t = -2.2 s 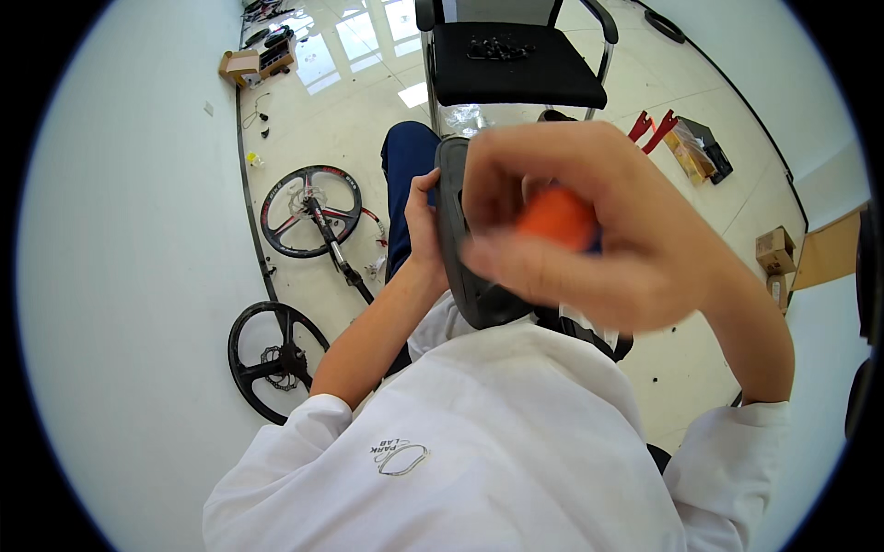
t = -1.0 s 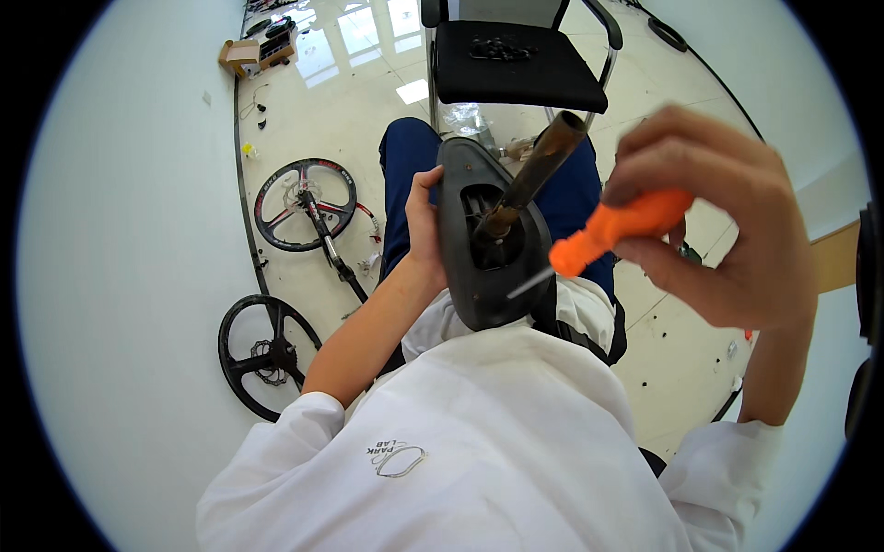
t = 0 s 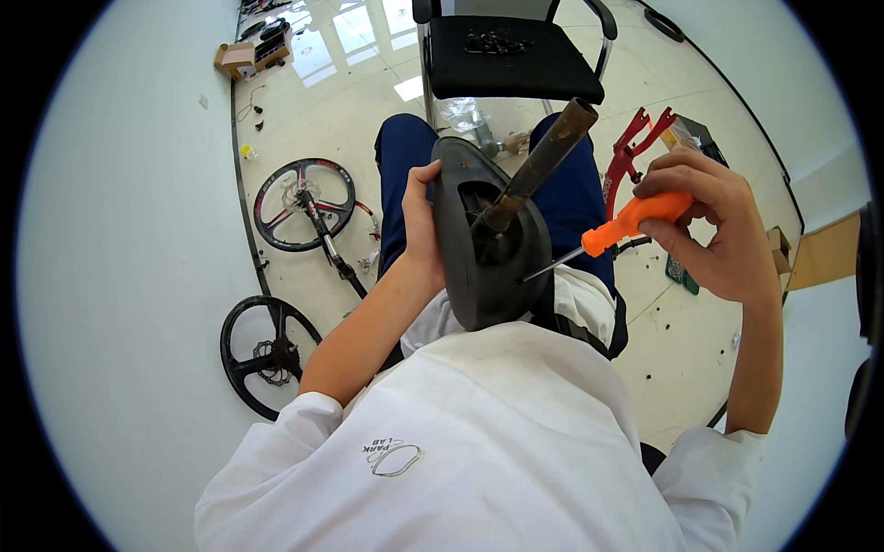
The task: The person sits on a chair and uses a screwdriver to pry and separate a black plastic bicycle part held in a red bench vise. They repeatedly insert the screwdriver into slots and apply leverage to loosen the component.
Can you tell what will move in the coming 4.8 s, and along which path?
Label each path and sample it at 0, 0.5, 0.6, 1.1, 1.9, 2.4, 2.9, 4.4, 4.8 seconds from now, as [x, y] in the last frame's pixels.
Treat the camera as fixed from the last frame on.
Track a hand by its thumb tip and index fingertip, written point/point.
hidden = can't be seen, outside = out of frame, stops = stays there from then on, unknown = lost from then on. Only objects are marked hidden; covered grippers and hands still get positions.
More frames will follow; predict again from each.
orange-handled screwdriver: [620, 229] [610, 235] [604, 235] [593, 210] [592, 218] [590, 211] [561, 197] [576, 200] [582, 217]
right hand: [650, 222]/[646, 196] [624, 221]/[633, 207] [621, 228]/[626, 212] [594, 217]/[597, 193] [611, 180]/[609, 156] [604, 167]/[601, 140] [570, 162]/[587, 113] [582, 122]/[573, 135] [606, 175]/[596, 172]

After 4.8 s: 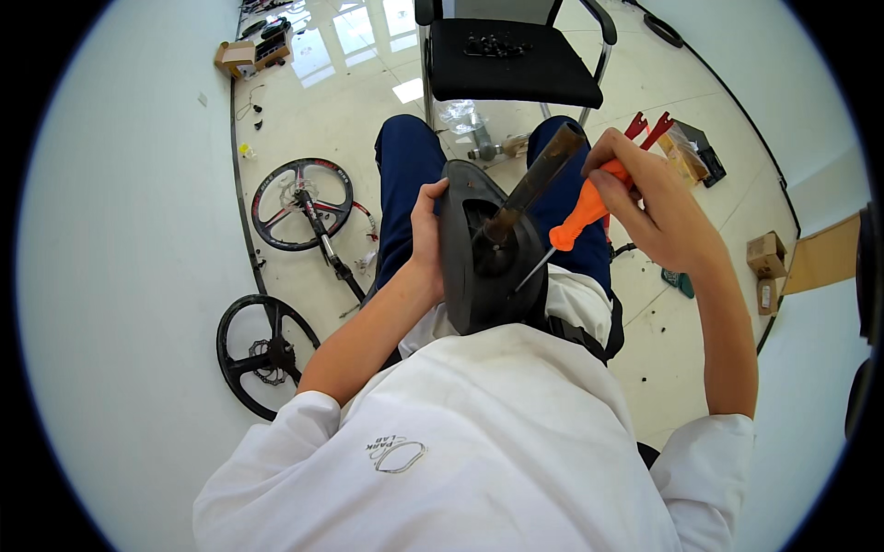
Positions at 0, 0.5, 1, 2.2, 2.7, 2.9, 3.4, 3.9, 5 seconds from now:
orange-handled screwdriver: [580, 218] [580, 213] [593, 222] [587, 223] [581, 214] [590, 221] [598, 222] [584, 214] [597, 116]
right hand: [604, 178]/[594, 174] [608, 158]/[592, 167] [633, 188]/[625, 180] [609, 188]/[600, 168] [613, 195]/[617, 178] [614, 186]/[612, 173] [618, 199]/[643, 189] [593, 181]/[615, 172] [632, 109]/[629, 84]

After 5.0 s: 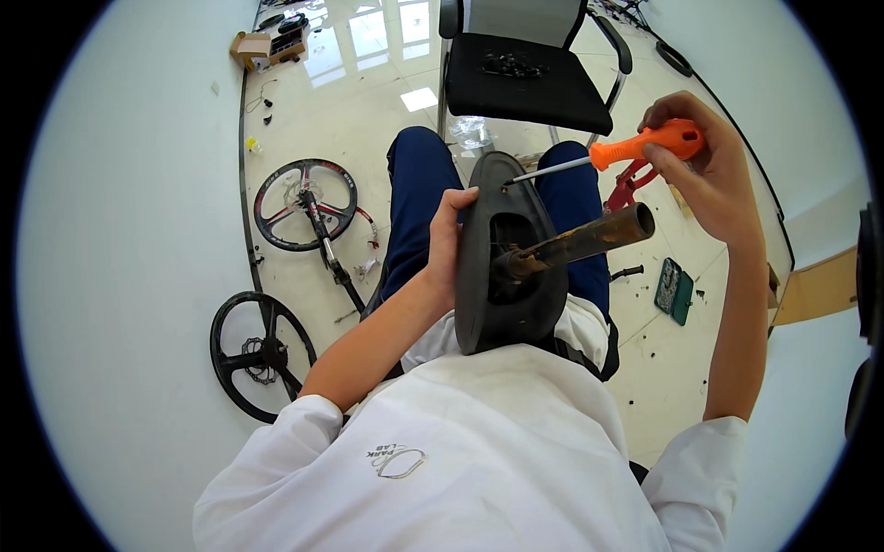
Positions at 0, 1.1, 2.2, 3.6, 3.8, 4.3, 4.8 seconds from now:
black bicycle saddle with rusty seat post: [510, 257] [510, 263] [514, 260] [479, 230] [469, 196] [487, 116] [494, 102]
orange-handled screwdriver: [617, 152] [580, 117] [574, 107] [610, 79] [600, 125] [570, 89] [552, 67]
left hand: [470, 186]/[524, 199] [476, 191]/[526, 208] [482, 189]/[530, 207] [435, 166]/[483, 167] [429, 146]/[471, 147] [462, 91]/[495, 100] [484, 77]/[505, 90]
right hand: [651, 148]/[651, 124] [590, 99]/[605, 78] [567, 8]/[561, 26] [634, 66]/[632, 82] [622, 121]/[616, 135] [573, 103]/[584, 107] [507, 80]/[506, 75]

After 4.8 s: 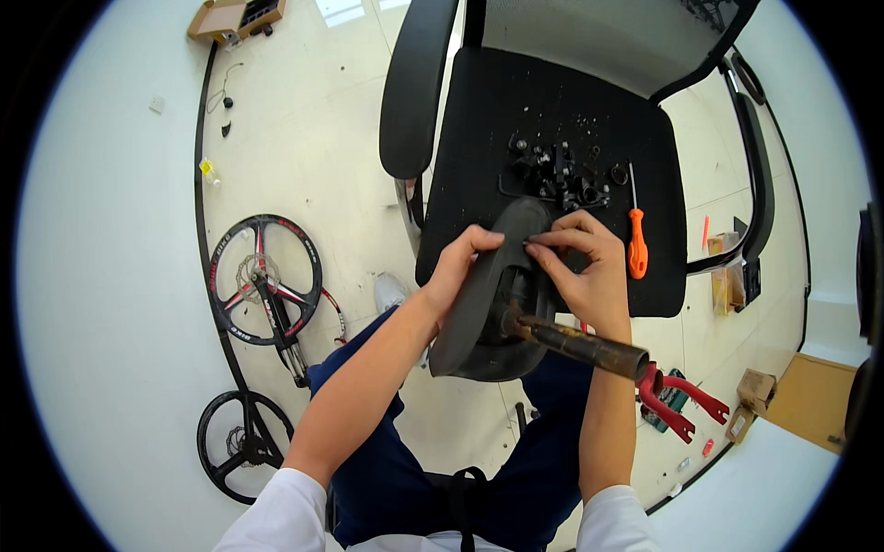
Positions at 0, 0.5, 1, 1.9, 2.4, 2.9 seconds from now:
black bicycle saddle with rusty seat post: [497, 301] [495, 268] [500, 254] [503, 248] [505, 248] [508, 243]
left hand: [492, 231]/[530, 253] [465, 196]/[513, 200] [471, 182]/[519, 195] [472, 177]/[517, 192] [479, 176]/[521, 196] [488, 176]/[526, 196]
right hand: [536, 252]/[538, 238] [572, 246]/[577, 236] [529, 325]/[528, 311] [525, 313]/[528, 307] [525, 308]/[528, 298] [527, 306]/[528, 297]

